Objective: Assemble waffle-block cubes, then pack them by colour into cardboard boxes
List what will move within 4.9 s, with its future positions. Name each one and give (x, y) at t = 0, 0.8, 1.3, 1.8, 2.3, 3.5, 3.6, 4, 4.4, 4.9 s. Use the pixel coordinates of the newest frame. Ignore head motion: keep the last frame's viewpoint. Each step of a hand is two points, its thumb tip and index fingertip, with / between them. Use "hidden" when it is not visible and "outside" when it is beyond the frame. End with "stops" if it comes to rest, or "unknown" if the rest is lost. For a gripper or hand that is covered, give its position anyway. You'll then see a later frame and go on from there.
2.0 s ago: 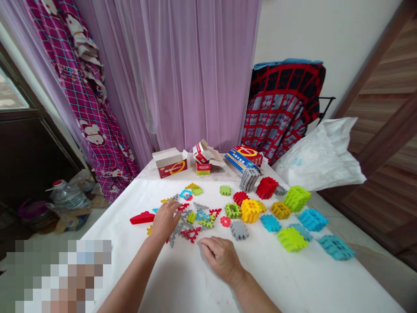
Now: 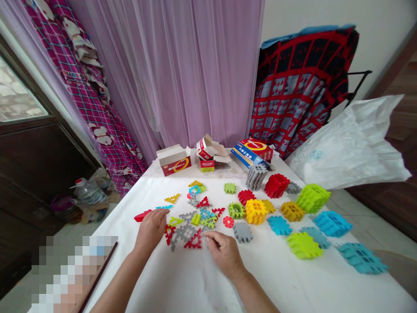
grey square waffle piece: (186, 231) (186, 231) (186, 231) (193, 230) (200, 228) (200, 231) (200, 232) (198, 240) (199, 243) (261, 165)
left hand: (165, 217)/(170, 214) (176, 242)/(178, 228) (188, 238)/(189, 223) (182, 217)/(185, 221) (198, 222)/(199, 233) (195, 229)/(201, 223) (196, 230)/(202, 223) (199, 234)/(201, 217) (199, 235)/(198, 213) (187, 223)/(190, 214)
right hand: (209, 239)/(201, 237) (210, 238)/(202, 237) (210, 238)/(203, 237) (210, 239)/(203, 238) (211, 234)/(209, 226) (204, 241)/(206, 225) (203, 241)/(208, 226) (209, 248)/(197, 229) (208, 248)/(200, 233) (263, 173)/(259, 161)

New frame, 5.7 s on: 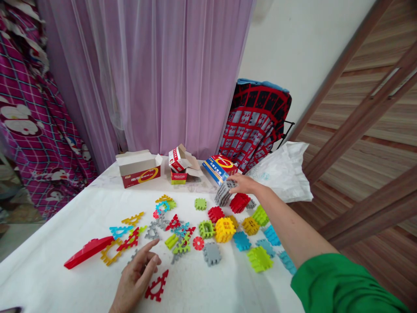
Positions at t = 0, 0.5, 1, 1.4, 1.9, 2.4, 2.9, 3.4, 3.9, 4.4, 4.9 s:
green square waffle piece: (171, 204) (171, 204) (171, 204) (171, 204) (170, 206) (172, 203) (160, 238) (157, 244) (175, 228) (201, 202) (201, 202)
right hand: (230, 192)/(226, 181) (232, 191)/(227, 179) (191, 208)/(186, 204) (161, 226)/(160, 218) (176, 215)/(172, 213) (172, 210)/(175, 203) (170, 237)/(163, 233) (161, 259)/(155, 233) (174, 238)/(175, 222) (201, 209)/(202, 200) (200, 208)/(201, 200)

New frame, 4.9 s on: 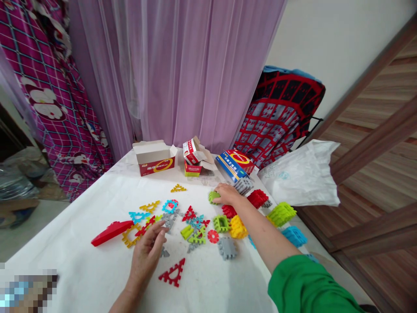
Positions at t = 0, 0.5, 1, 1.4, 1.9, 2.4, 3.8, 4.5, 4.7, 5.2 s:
blue square waffle frame: (170, 206) (170, 206) (170, 206) (170, 206) (170, 206) (170, 206) (197, 246) (201, 245) (203, 246) (203, 266)
left hand: (165, 231)/(164, 223) (164, 232)/(164, 223) (159, 230)/(158, 225) (158, 231)/(159, 225) (155, 244)/(156, 237) (144, 258)/(147, 245) (184, 254)/(192, 249) (193, 252)/(187, 240) (198, 252)/(189, 239) (199, 262)/(191, 250)
right hand: (213, 202)/(215, 193) (216, 194)/(215, 187) (211, 213)/(204, 212) (195, 262)/(186, 260) (194, 261)/(184, 261) (193, 260)/(185, 260) (201, 249)/(198, 239) (201, 254)/(203, 252) (203, 255)/(204, 255) (206, 256)/(198, 249)

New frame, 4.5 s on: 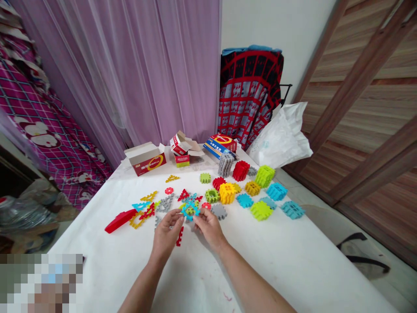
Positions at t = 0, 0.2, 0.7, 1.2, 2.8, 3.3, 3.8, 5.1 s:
blue square waffle frame: (190, 210) (191, 210) (193, 224) (195, 225) hidden (278, 184) (278, 185) hidden
left hand: (185, 217)/(181, 212) (188, 215)/(183, 211) (189, 222)/(186, 218) (191, 223)/(187, 228) (188, 224)/(186, 226) (188, 225)/(186, 226) (187, 224)/(186, 226) (148, 213)/(153, 214)
right hand: (191, 216)/(195, 217) (192, 216)/(196, 219) (196, 218)/(190, 215) (195, 238)/(190, 216) unknown

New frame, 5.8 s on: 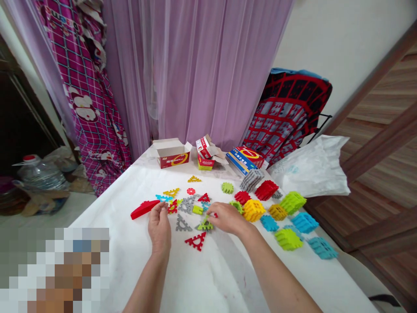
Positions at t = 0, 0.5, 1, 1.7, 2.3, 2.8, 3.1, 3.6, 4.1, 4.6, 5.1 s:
red plastic tool: (145, 209) (145, 209) (145, 209) (152, 198) stops
red triangle waffle piece: (205, 198) (205, 198) (205, 198) (205, 198) (205, 198) (203, 195) (210, 188) (215, 199) (215, 195) stops
left hand: (164, 208)/(164, 205) (146, 206)/(142, 197) (147, 210)/(144, 198) (148, 204)/(145, 197) (193, 203)/(194, 200) (200, 197)/(199, 196) (212, 187)/(206, 188) (212, 198)/(217, 195) (211, 195)/(211, 192) (203, 212)/(205, 205) (179, 207)/(181, 203)
right hand: (210, 220)/(206, 219) (182, 197)/(180, 188) (194, 211)/(190, 206) (204, 239)/(195, 237) (216, 225)/(213, 226) (218, 222)/(214, 225) (219, 222)/(215, 225) (222, 222)/(217, 225) (220, 222)/(216, 225) (218, 225)/(214, 228) (225, 211)/(219, 213)

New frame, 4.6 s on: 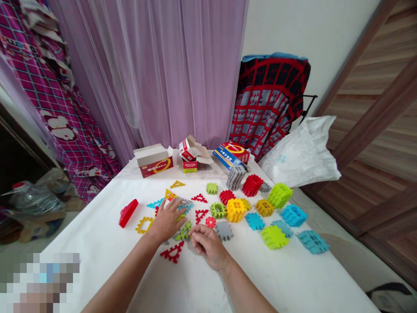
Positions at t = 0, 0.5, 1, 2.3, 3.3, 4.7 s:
red triangle piece with arch hole: (173, 253) (173, 253) (173, 253) (173, 253) (171, 257) (179, 208)
red triangle waffle piece: (201, 215) (199, 217) (201, 195) (195, 197) (195, 199) hidden
left hand: (184, 219)/(188, 211) (155, 218)/(159, 213) (149, 218)/(154, 211) stops
right hand: (191, 234)/(190, 237) (207, 214)/(201, 218) (201, 199)/(202, 198) (198, 199)/(200, 197) (175, 252)/(177, 251) (185, 210)/(186, 208)

